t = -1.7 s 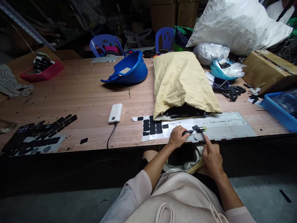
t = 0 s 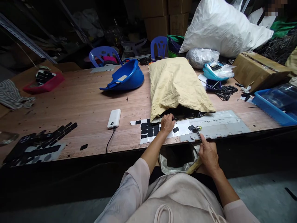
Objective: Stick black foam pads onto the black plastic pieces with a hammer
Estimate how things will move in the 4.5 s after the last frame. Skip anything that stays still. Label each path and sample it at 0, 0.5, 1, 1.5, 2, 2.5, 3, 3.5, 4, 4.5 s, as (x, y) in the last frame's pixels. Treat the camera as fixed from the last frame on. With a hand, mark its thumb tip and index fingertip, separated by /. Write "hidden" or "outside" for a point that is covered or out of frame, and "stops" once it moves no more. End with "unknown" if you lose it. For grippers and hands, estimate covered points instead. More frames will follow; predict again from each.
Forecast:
small hammer: (199, 134) (199, 134) (194, 138) (191, 137) (198, 134) (200, 134) stops
black plastic piece: (174, 119) (182, 134) (183, 133) (183, 133) (183, 133) (183, 132) (188, 156) hidden hidden hidden
black plastic piece: hidden hidden hidden hidden hidden hidden hidden hidden (171, 119) (184, 133)
left hand: (174, 121)/(175, 120) (184, 136)/(184, 133) (183, 135)/(183, 133) (184, 135)/(184, 132) (184, 135)/(183, 132) (183, 132)/(183, 133) (188, 155)/(187, 152) (178, 129)/(180, 128) (173, 121)/(173, 119) (183, 135)/(183, 132)
right hand: (202, 144)/(200, 134) (201, 144)/(200, 134) (196, 147)/(195, 137) (193, 146)/(192, 137) (200, 143)/(199, 134) (202, 145)/(201, 134) stops

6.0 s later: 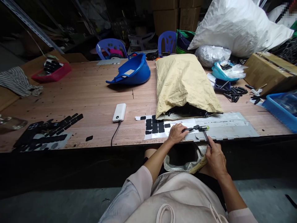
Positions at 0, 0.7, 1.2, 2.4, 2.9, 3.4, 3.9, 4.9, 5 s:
small hammer: (205, 134) (205, 134) (205, 134) (204, 136) (196, 138) (193, 139) (207, 133) stops
black plastic piece: (188, 129) (188, 155) hidden hidden hidden hidden hidden hidden hidden
black plastic piece: hidden hidden hidden (186, 132) (185, 132) (185, 132) (187, 128) (192, 154) hidden
left hand: (187, 132)/(187, 130) (187, 157)/(188, 154) (180, 123)/(182, 119) (186, 134)/(186, 131) (186, 134)/(186, 132) (186, 134)/(186, 131) (185, 130)/(186, 130) (192, 152)/(190, 155) (187, 134)/(187, 137)
right hand: (209, 146)/(207, 136) (208, 146)/(207, 136) (207, 146)/(206, 136) (205, 147)/(204, 136) (199, 149)/(197, 138) (195, 150)/(193, 139) (208, 145)/(208, 136) stops

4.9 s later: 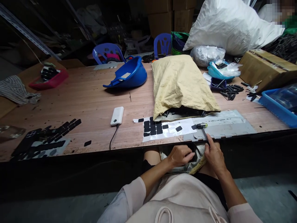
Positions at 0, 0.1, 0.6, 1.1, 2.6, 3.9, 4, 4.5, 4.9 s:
small hammer: (204, 132) (204, 132) (203, 132) (204, 132) (193, 136) (204, 131) stops
black plastic piece: hidden hidden (168, 113) (184, 131) (184, 132) (186, 153) (186, 154) hidden hidden
left hand: (191, 152)/(190, 155) (186, 134)/(185, 137) (169, 115)/(168, 115) (184, 133)/(184, 130) (185, 134)/(185, 131) (187, 154)/(188, 153) (185, 156)/(186, 155) (171, 117)/(171, 118) (165, 112)/(161, 112)
right hand: (206, 143)/(206, 134) (206, 143)/(206, 134) (206, 144)/(206, 134) (206, 143)/(205, 133) (196, 147)/(195, 137) (206, 143)/(206, 133) stops

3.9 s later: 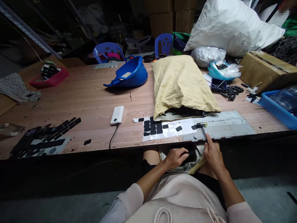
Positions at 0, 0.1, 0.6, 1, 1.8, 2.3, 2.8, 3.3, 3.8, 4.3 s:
small hammer: (204, 131) (204, 131) (204, 131) (203, 131) (204, 131) (205, 132) (197, 136) (193, 137) (206, 132) (206, 132)
black plastic piece: hidden hidden hidden (163, 111) (180, 127) (185, 131) stops
left hand: (187, 154)/(188, 153) (185, 157)/(186, 155) (171, 117)/(172, 118) (165, 111)/(161, 112) (178, 128)/(178, 126) (186, 133)/(185, 130) (186, 133)/(186, 129) (187, 133)/(187, 130) (186, 131)/(186, 130) (186, 130)/(186, 130)
right hand: (206, 143)/(206, 133) (206, 143)/(206, 133) (206, 143)/(205, 134) (206, 143)/(206, 134) (206, 143)/(206, 134) (205, 143)/(205, 134) (199, 147)/(198, 137) (196, 148)/(194, 137) (209, 143)/(209, 134) (208, 144)/(208, 134)

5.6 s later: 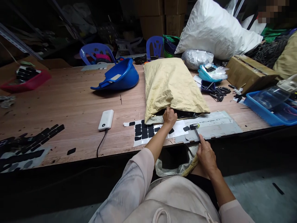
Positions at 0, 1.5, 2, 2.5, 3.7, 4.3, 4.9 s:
small hammer: (197, 132) (188, 137) (184, 138) (198, 132) stops
left hand: (174, 113)/(174, 112) (178, 133)/(180, 130) (178, 133)/(179, 130) (177, 130)/(179, 129) (178, 162)/(180, 159) (170, 116)/(170, 115) (180, 135)/(180, 132)
right hand: (200, 145)/(199, 135) (189, 147)/(188, 137) (186, 147)/(184, 137) (199, 142)/(199, 133) stops

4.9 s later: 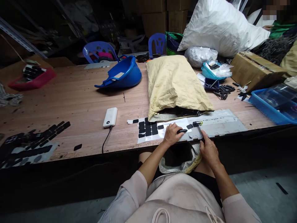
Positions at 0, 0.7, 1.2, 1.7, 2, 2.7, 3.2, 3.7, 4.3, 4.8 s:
small hammer: (200, 130) (194, 135) (187, 136) (199, 129) (199, 129) (199, 129) (199, 129) (198, 130) (203, 132) (194, 136)
black plastic piece: (182, 131) (182, 130) (181, 131) (182, 130) (182, 130) (182, 155) hidden hidden hidden hidden
left hand: (183, 133)/(183, 130) (183, 132)/(183, 129) (182, 132)/(184, 130) (182, 131)/(183, 130) (182, 131)/(182, 130) (182, 157)/(182, 155) (186, 124)/(188, 122) (182, 113)/(180, 114) (183, 132)/(183, 129) (183, 132)/(183, 129)
right hand: (202, 141)/(202, 131) (196, 146)/(194, 136) (192, 145)/(188, 136) (203, 140)/(201, 132) (202, 140)/(200, 131) (202, 140)/(200, 131) (202, 140)/(200, 131) (201, 141)/(200, 131) (202, 140)/(203, 131) (194, 146)/(194, 135)

